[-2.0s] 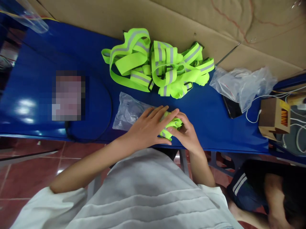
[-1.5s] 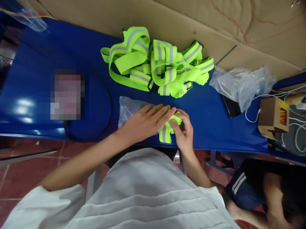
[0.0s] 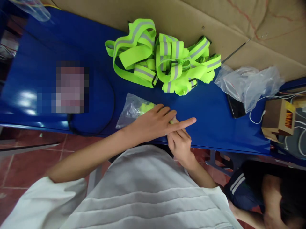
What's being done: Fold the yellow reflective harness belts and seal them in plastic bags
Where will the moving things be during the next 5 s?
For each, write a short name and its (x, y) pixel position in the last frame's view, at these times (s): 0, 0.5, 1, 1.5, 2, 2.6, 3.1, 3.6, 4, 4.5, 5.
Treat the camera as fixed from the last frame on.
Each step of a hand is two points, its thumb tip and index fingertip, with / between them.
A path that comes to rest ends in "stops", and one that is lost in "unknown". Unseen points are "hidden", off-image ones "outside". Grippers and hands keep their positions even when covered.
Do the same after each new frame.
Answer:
folded yellow reflective harness: (152, 111) (147, 114) (151, 101) (161, 111) (165, 131) (161, 132) (159, 136) (155, 137) (156, 136) (156, 135) (155, 138)
clear zip plastic bag: (140, 111) (146, 115) (153, 107) (160, 113) (166, 129) (163, 130) (162, 134) (158, 133) (157, 133) (156, 131) (155, 133)
left hand: (170, 120)/(195, 120) (175, 126)/(201, 119) (167, 115)/(181, 110) (171, 112)/(174, 108) (166, 122)/(174, 121) (167, 132)/(173, 119) (167, 132)/(172, 123) (159, 121)/(160, 125) (158, 121)/(159, 122) (159, 132)/(157, 121) (163, 138)/(152, 123)
right hand: (171, 133)/(162, 132) (174, 128)/(169, 127) (170, 126)/(167, 121) (171, 142)/(172, 118) (183, 130)/(190, 124) (166, 144)/(164, 124) (181, 144)/(184, 139) (179, 139)/(179, 130) (181, 131)/(180, 132) (177, 130)/(177, 130) (166, 148)/(168, 135)

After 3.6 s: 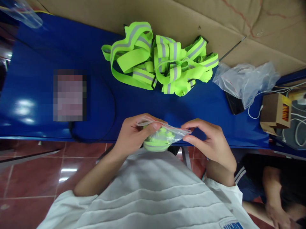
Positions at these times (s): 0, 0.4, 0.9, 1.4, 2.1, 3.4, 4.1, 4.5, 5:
folded yellow reflective harness: (159, 139) (160, 139) (160, 138) (159, 140) (165, 145) (162, 150) (162, 143) stops
clear zip plastic bag: (162, 135) (161, 136) (160, 134) (159, 136) (166, 142) (162, 144) (163, 139) stops
left hand: (162, 124)/(163, 128) (161, 124)/(162, 124) (163, 135)/(159, 123) (168, 140)/(155, 126) (171, 139)/(169, 128) (167, 141)/(162, 119) (155, 126)/(161, 124) (151, 127)/(150, 125) (150, 124)/(150, 125)
right hand: (182, 140)/(182, 131) (184, 132)/(184, 133) (180, 131)/(180, 132) (171, 150)/(171, 137) (173, 149)/(170, 134) (170, 141)/(164, 142) (175, 134)/(179, 128) (177, 133)/(180, 131) (174, 136)/(173, 125)

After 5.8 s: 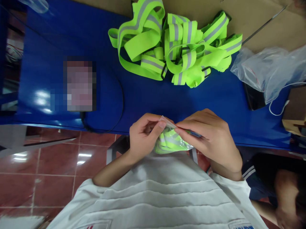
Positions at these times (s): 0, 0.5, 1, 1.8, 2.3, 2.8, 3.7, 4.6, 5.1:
left hand: (166, 121)/(165, 123) (172, 127)/(171, 125) (170, 125)/(170, 125) (173, 130)/(174, 128) (175, 127)/(174, 129) (178, 133)/(177, 130) (179, 129)/(176, 129) (177, 126)/(178, 128) (174, 126)/(174, 126)
right hand: (177, 131)/(176, 132) (178, 129)/(179, 133) (179, 135)/(180, 132) (175, 132)/(177, 131) (179, 132)/(180, 133) (182, 131)/(183, 132) (184, 135)/(186, 132) (185, 136)/(179, 129) (189, 136)/(186, 124)

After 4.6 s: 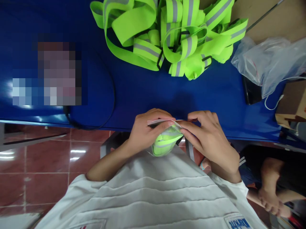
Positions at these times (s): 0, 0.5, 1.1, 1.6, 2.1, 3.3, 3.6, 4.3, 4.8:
folded yellow reflective harness: (165, 141) (164, 139) (166, 140) (167, 140) (167, 140) (163, 143) (162, 146) (138, 147) (163, 124)
clear zip plastic bag: (166, 136) (166, 136) (167, 135) (168, 136) (168, 137) (163, 141) (164, 144) (139, 145) (165, 120)
left hand: (175, 122)/(176, 123) (171, 121)/(172, 122) (172, 119)/(172, 120) (173, 122)/(173, 123) (173, 123)/(175, 124) (159, 117)/(175, 119) (152, 130)/(171, 125) (118, 127)/(150, 124) (118, 99)/(131, 80)
right hand: (183, 131)/(177, 125) (187, 132)/(185, 119) (188, 126)/(188, 126) (186, 127)/(186, 127) (184, 127)/(184, 129) (182, 121)/(181, 123) (182, 126)/(183, 124) (176, 131)/(166, 127) (166, 132)/(171, 104)

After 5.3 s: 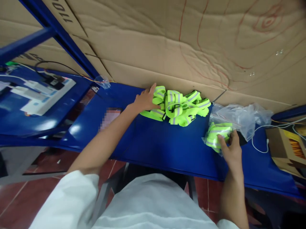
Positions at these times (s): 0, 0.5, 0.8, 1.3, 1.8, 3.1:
yellow reflective harness with black buckle: (154, 104) (147, 95) (162, 102) (162, 122) (173, 135) (162, 133)
left hand: (160, 108)/(156, 86) (150, 84)/(140, 75) (158, 86)/(165, 86) (153, 100)/(148, 95) (158, 119)/(146, 95) (171, 152)/(177, 145)
right hand: (218, 137)/(230, 128) (212, 136)/(227, 126) (173, 132)/(186, 110) (188, 131)/(186, 132) (200, 133)/(196, 130) (174, 161)/(176, 133)

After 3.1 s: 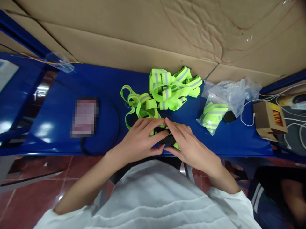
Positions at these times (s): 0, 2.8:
yellow reflective harness with black buckle: (149, 121) (140, 135)
left hand: (162, 140)/(167, 132) (10, 60)/(24, 48)
right hand: (166, 148)/(165, 118) (248, 121)/(240, 112)

